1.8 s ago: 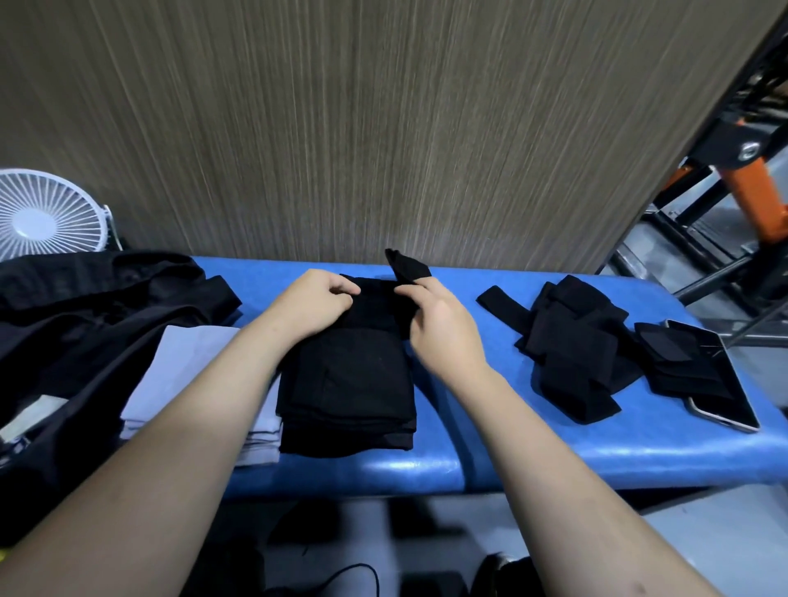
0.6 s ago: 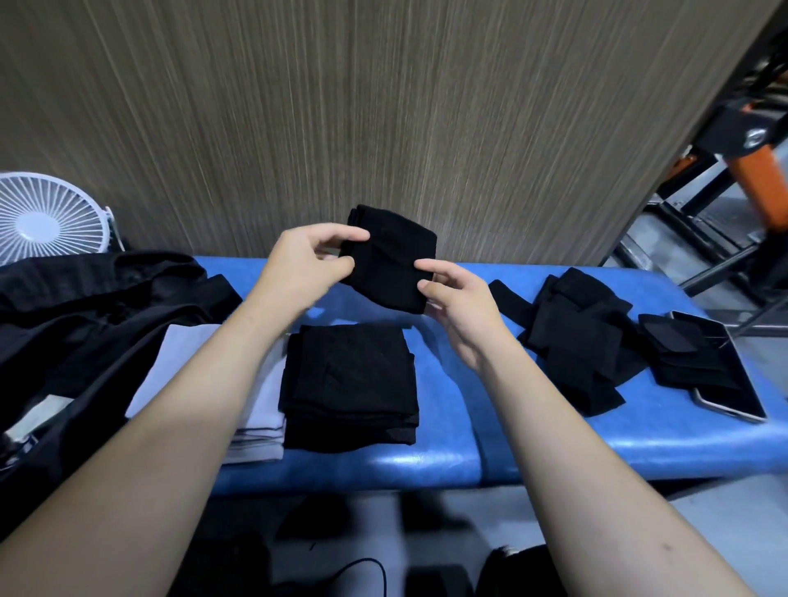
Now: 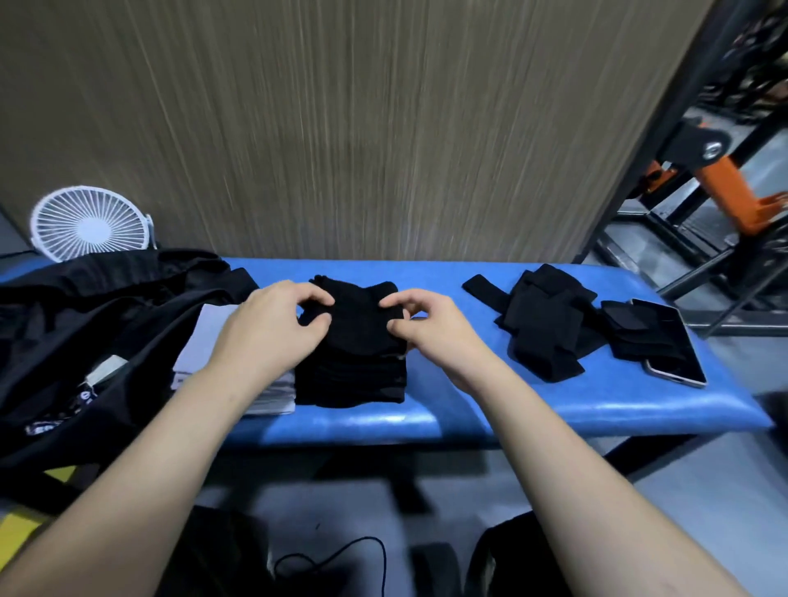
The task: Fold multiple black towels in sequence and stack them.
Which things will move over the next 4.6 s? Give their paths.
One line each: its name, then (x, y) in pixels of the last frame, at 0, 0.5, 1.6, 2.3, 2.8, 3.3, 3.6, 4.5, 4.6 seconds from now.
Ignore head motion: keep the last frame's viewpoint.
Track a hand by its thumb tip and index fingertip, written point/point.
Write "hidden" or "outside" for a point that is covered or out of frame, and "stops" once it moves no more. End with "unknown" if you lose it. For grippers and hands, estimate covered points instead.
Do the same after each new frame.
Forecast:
black wrist wrap: (545, 330) (545, 330) (545, 330) (545, 330) (542, 332) (534, 331) (527, 329) (508, 318) (510, 319)
left hand: (326, 311)/(335, 296) (341, 318)/(340, 282) (474, 315)/(461, 299) (528, 328)/(529, 300) (518, 319)/(517, 295) (507, 291)/(503, 297) (518, 296)/(511, 308) (500, 286)/(496, 290) (502, 291)/(499, 289)
right hand: (392, 326)/(381, 309) (381, 325)/(384, 289) (534, 324)/(532, 312) (554, 326)/(561, 304) (569, 322)/(561, 296) (546, 317)/(538, 309) (528, 311)/(529, 305) (522, 332)/(524, 309) (527, 328)/(526, 308)

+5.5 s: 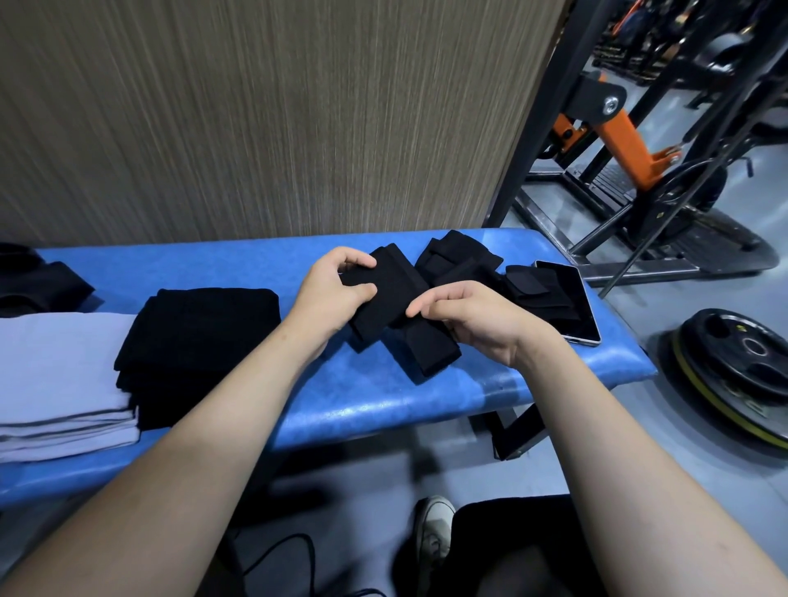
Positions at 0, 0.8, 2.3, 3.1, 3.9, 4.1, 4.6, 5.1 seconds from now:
black wrist wrap: (394, 302) (392, 297) (359, 376) (383, 363) stops
black wrist wrap: hidden hidden (470, 293) (463, 285) (463, 280) (451, 292) (444, 296) (431, 270)
left hand: (373, 288)/(375, 264) (384, 256)/(406, 274) (348, 332)/(363, 325) (402, 307)/(399, 295) (429, 298)/(432, 287) (442, 289)/(443, 269) (433, 325)/(451, 269) (376, 290)/(429, 246)
right hand: (423, 316)/(407, 316) (408, 280)/(410, 265) (373, 351)/(372, 326) (457, 317)/(472, 290) (481, 279)/(479, 271) (478, 288)/(470, 274) (447, 307)/(449, 264) (434, 290)/(443, 246)

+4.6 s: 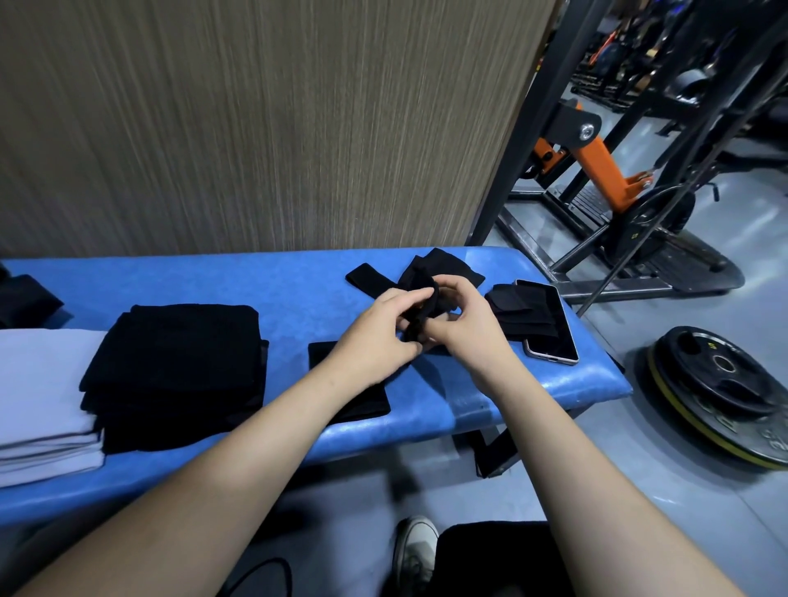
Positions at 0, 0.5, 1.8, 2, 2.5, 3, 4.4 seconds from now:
black wrist wrap: (425, 315) (412, 290) (387, 272) (387, 278) (385, 284) (373, 283) (375, 285)
left hand: (414, 344)/(433, 288) (358, 308)/(411, 266) (340, 294)/(370, 253) (364, 275)/(375, 261) (379, 289)/(394, 290) (353, 269)/(365, 259) (352, 288)/(366, 276)
right hand: (428, 326)/(431, 283) (415, 309)/(425, 266) (411, 307)/(422, 262) (405, 307)/(413, 259) (370, 320)/(380, 261) (395, 291)/(398, 282) (394, 300)/(399, 280)

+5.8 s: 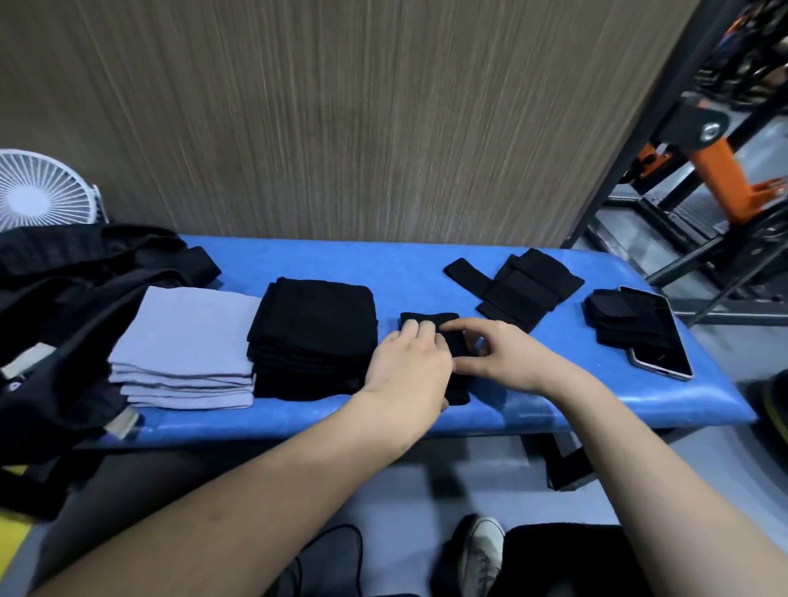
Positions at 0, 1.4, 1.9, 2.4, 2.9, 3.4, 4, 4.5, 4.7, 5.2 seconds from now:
black wrist wrap: (515, 299) (515, 299) (510, 298) (504, 299) (502, 307) (496, 305) (496, 304) (484, 269) (476, 271) (484, 283)
left hand: (442, 378)/(434, 325) (474, 312)/(470, 283) (474, 311)/(468, 275) (476, 312)/(473, 281) (479, 325)/(483, 301) (477, 317)/(477, 300) (489, 299)/(489, 282) (467, 272)/(476, 253) (455, 279)/(482, 251) (464, 293)/(496, 261)
right hand: (443, 364)/(436, 327) (525, 324)/(536, 296) (497, 325)/(522, 285) (500, 321)/(522, 291) (495, 312)/(516, 306) (523, 305)/(526, 309) (543, 288)/(529, 251) (541, 290)/(524, 279) (529, 289)/(506, 278) (492, 300)/(503, 282)

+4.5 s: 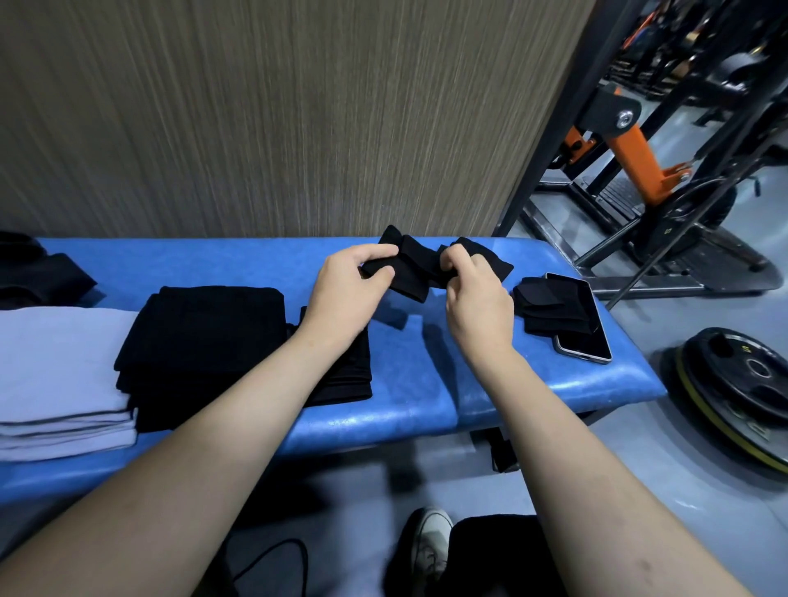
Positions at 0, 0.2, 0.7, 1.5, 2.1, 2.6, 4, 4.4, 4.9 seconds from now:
black wrist wrap: (401, 266) (394, 268) (401, 281) (375, 267) (410, 274) (374, 262) (370, 283) (333, 320) (336, 334)
left hand: (386, 269)/(395, 247) (374, 277)/(400, 246) (384, 292)/(415, 256) (364, 267)/(367, 251) (418, 269)/(410, 272) (370, 262)/(376, 238) (344, 271)/(367, 247) (304, 293)/(330, 280) (321, 321)/(323, 294)
right hand: (465, 284)/(448, 272) (454, 283)/(430, 272) (416, 297)/(425, 278) (457, 283)/(474, 237) (429, 282)/(429, 238) (432, 287)/(430, 251) (369, 340)/(385, 260) (334, 371)/(337, 287) (333, 380)/(332, 305)

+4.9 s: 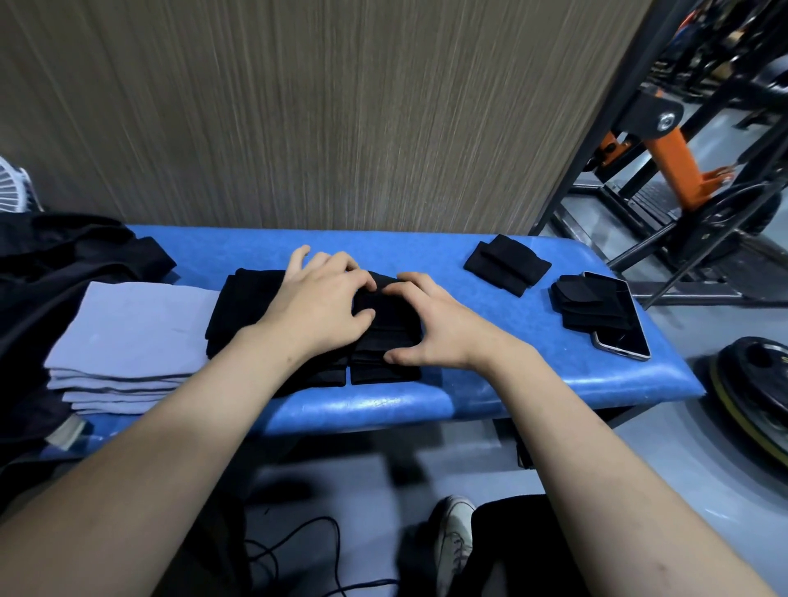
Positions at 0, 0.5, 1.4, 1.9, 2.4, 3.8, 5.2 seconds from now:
black wrist wrap: (385, 320) (390, 326) (407, 325) stops
black wrist wrap: (587, 303) (587, 303) (587, 303) (587, 303) (579, 294) (572, 321) (488, 300)
left hand: (377, 305)/(377, 281) (385, 340)/(385, 301) (464, 306)/(450, 298) (500, 320)/(496, 301) (501, 326)/(498, 300) (547, 341)/(539, 317) (455, 266)/(471, 264)
right hand: (386, 360)/(383, 292) (395, 373)/(383, 304) (513, 310)/(523, 284) (545, 316)/(571, 289) (557, 320)/(571, 295) (580, 319)/(591, 295) (580, 287)/(576, 268)

